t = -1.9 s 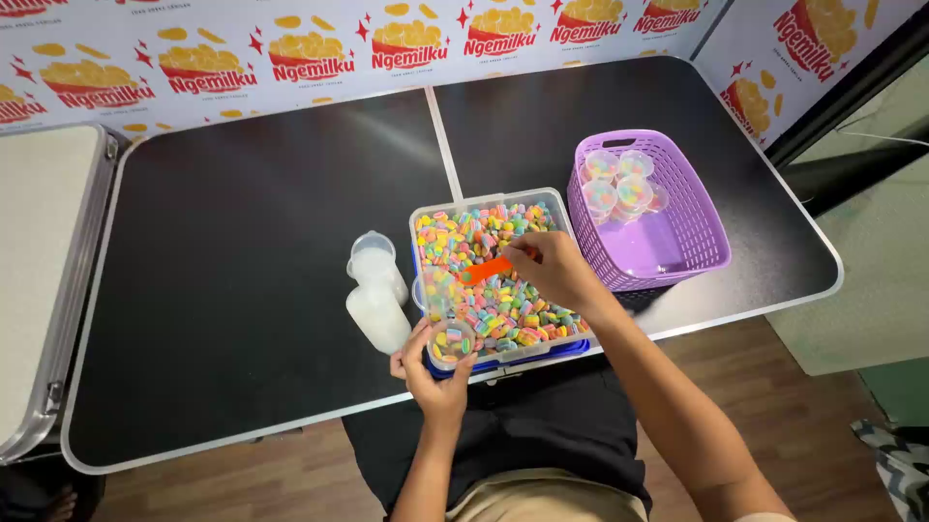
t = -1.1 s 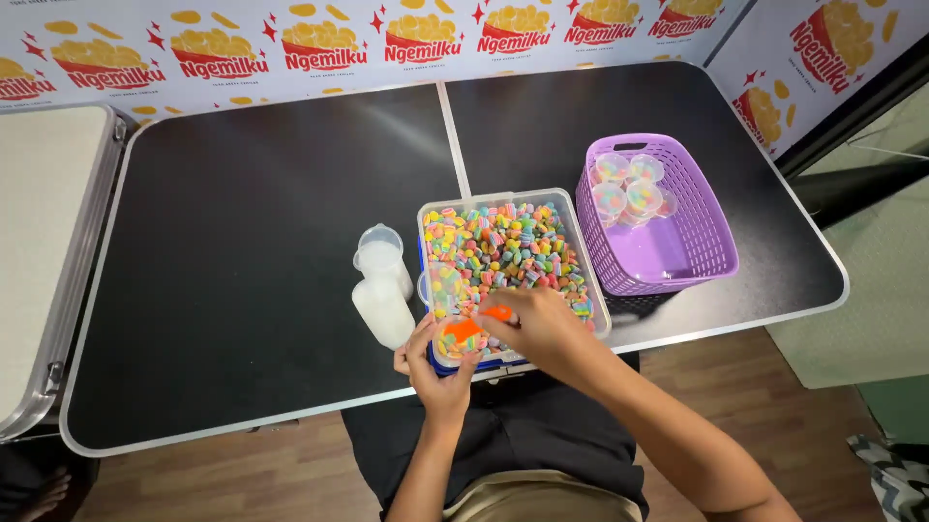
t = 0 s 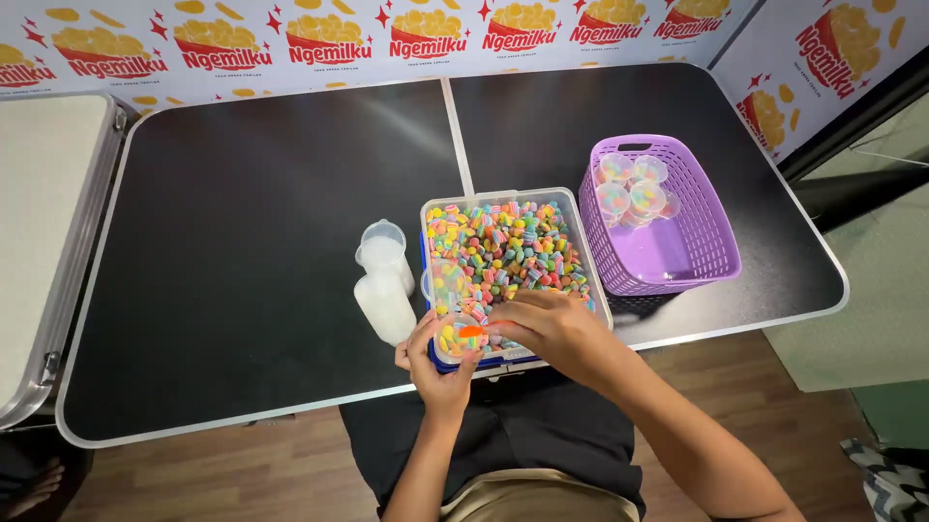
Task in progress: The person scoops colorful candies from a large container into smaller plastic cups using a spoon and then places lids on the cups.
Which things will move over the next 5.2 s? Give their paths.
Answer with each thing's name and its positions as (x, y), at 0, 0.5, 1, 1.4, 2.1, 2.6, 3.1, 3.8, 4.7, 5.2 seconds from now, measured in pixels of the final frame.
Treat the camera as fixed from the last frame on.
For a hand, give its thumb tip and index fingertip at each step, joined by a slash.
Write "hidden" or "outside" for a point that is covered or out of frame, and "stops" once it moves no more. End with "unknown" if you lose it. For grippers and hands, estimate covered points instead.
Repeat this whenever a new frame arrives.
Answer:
orange plastic spoon: (482, 331) (471, 331) (480, 333) (484, 326) (584, 259) (580, 274) (572, 280) (577, 277) (493, 323) (491, 331)
right hand: (494, 325)/(484, 317) (485, 330)/(472, 323) (500, 328)/(489, 334) (504, 326)/(493, 333) (588, 260)/(587, 255) (588, 277)/(588, 269) (580, 277)/(577, 279) (589, 273)/(584, 275) (506, 312)/(497, 312) (503, 324)/(492, 317)

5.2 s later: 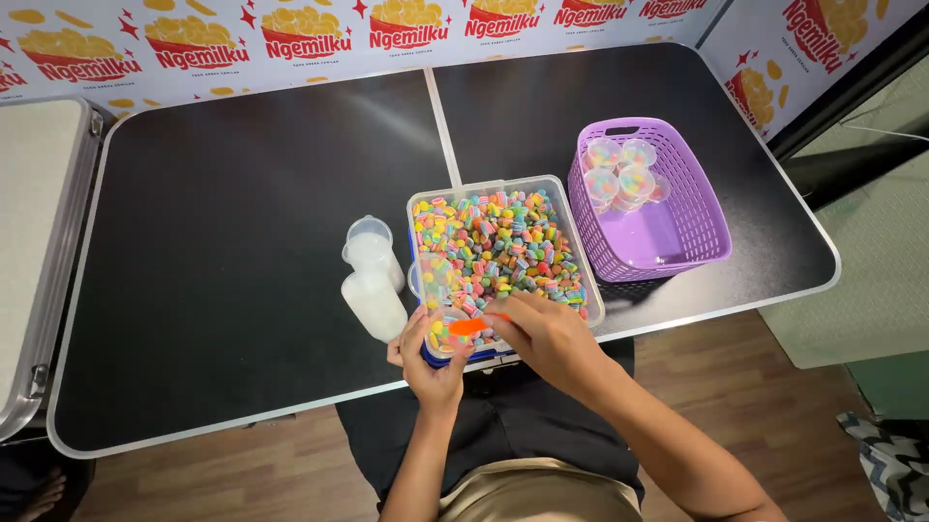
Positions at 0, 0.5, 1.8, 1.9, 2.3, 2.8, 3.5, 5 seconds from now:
orange plastic spoon: (479, 325) (476, 333) (530, 277) (514, 289) (522, 294) (506, 316) (525, 296) (563, 264)
right hand: (490, 317)/(480, 311) (487, 327)/(488, 327) (538, 274)/(533, 266) (521, 284)/(514, 276) (527, 288)/(523, 281) (520, 314)/(515, 311) (537, 289)/(535, 294) (563, 265)/(565, 260)

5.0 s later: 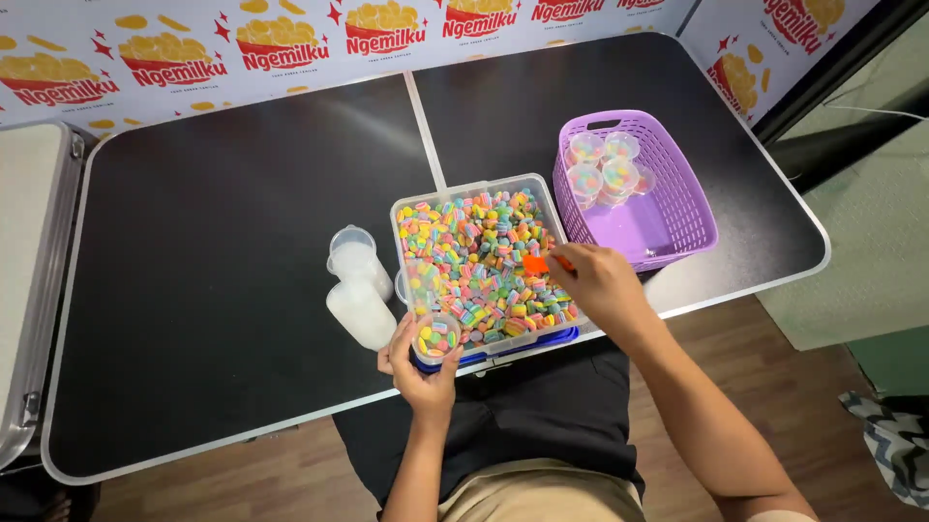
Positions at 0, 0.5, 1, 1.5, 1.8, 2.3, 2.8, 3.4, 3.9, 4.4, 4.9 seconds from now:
orange plastic spoon: (547, 264) (543, 269) (542, 261) (545, 266) (546, 246) (539, 254) (542, 256) (542, 267) (540, 250) (527, 261) (521, 269)
right hand: (547, 264)/(548, 260) (545, 269)/(548, 264) (546, 265)/(550, 261) (555, 267)/(553, 265) (558, 254)/(557, 251) (546, 263)/(547, 256) (552, 257)/(553, 255) (559, 263)/(558, 273) (556, 254)/(549, 254) (540, 260)/(532, 261) (535, 265)/(529, 269)

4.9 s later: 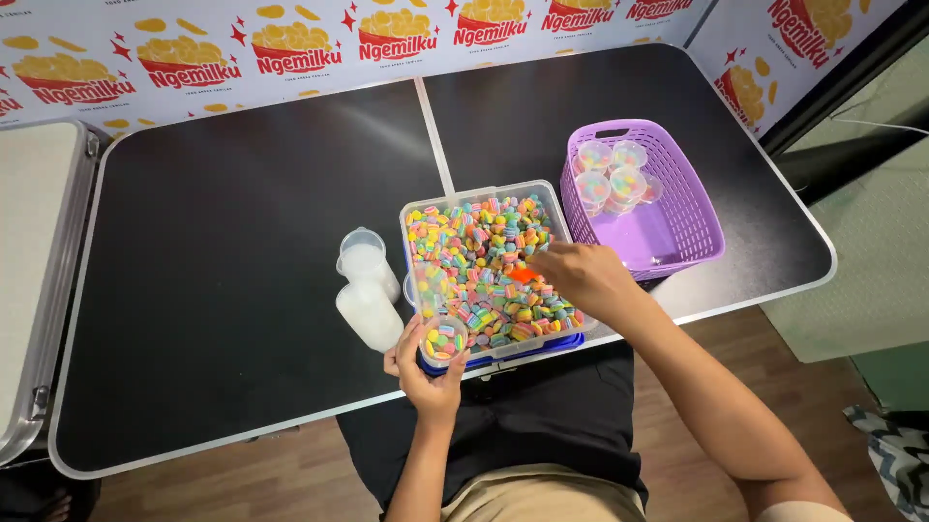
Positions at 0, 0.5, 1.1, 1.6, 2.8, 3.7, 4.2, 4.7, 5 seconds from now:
orange plastic spoon: (528, 273) (540, 269) (516, 284) (463, 318) (448, 333) (487, 305) (563, 303) (567, 316) (570, 318)
right hand: (542, 269)/(536, 273) (556, 259)/(555, 268) (537, 270)/(533, 285) (470, 307)/(470, 304) (456, 329)/(459, 327) (489, 305)/(488, 299) (570, 301)/(569, 293) (578, 320)/(577, 304) (583, 318)/(592, 295)

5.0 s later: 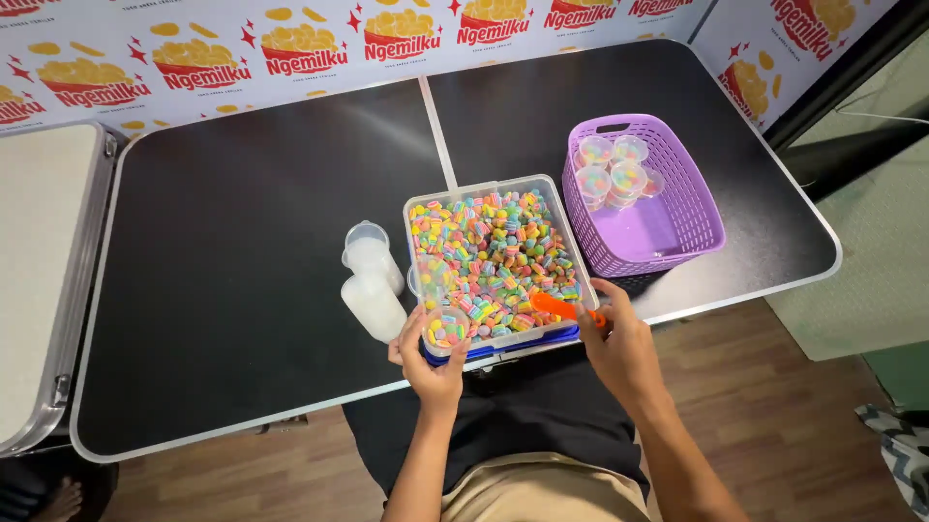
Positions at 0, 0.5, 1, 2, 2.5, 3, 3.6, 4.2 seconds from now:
small clear plastic cup with hinged lid: (446, 329) (446, 329) (445, 331) (455, 335) (493, 365) (504, 373) (508, 373) (516, 360)
left hand: (470, 337)/(428, 321) (468, 336)/(426, 322) (467, 338)/(425, 322) (488, 351)/(440, 322) (518, 384)/(467, 347) (527, 400)/(476, 355) (532, 396)/(483, 372) (498, 368)/(494, 356)
right hand: (582, 309)/(591, 287) (575, 307)/(579, 300) (577, 305)/(597, 286) (517, 334)/(511, 300) (539, 326)/(493, 315) (529, 366)/(502, 353) (515, 379)/(495, 357) (523, 367)/(506, 336)

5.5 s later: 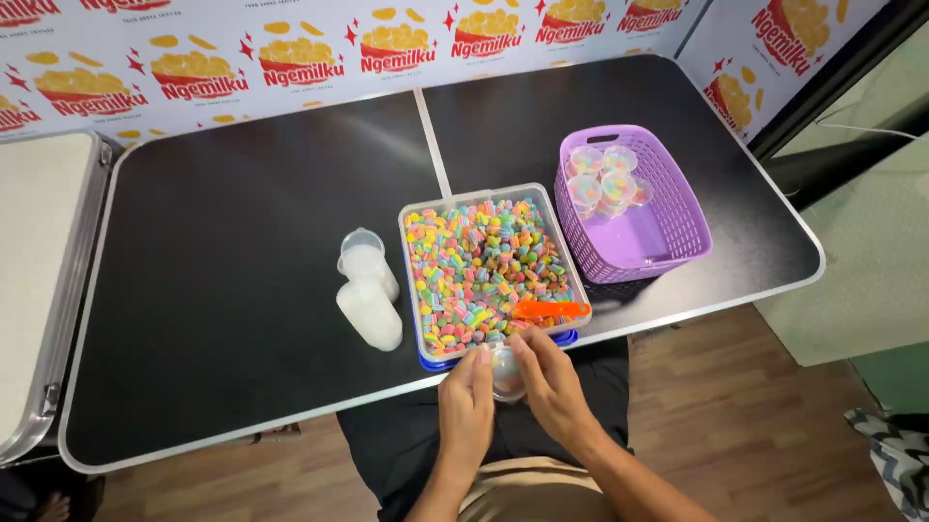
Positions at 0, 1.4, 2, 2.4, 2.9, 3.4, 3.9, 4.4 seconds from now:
left hand: (483, 353)/(495, 377) (471, 352)/(479, 387) (475, 352)/(490, 381) (489, 356)/(499, 388) (488, 359)/(493, 393) (484, 356)/(506, 386) (475, 358)/(478, 388) (487, 384)/(516, 382)
right hand: (517, 341)/(516, 365) (511, 371)/(509, 405) (511, 357)/(503, 399) (509, 348)/(527, 380) (516, 349)/(516, 385) (512, 356)/(528, 389) (517, 368)/(503, 382) (534, 367)/(509, 369)

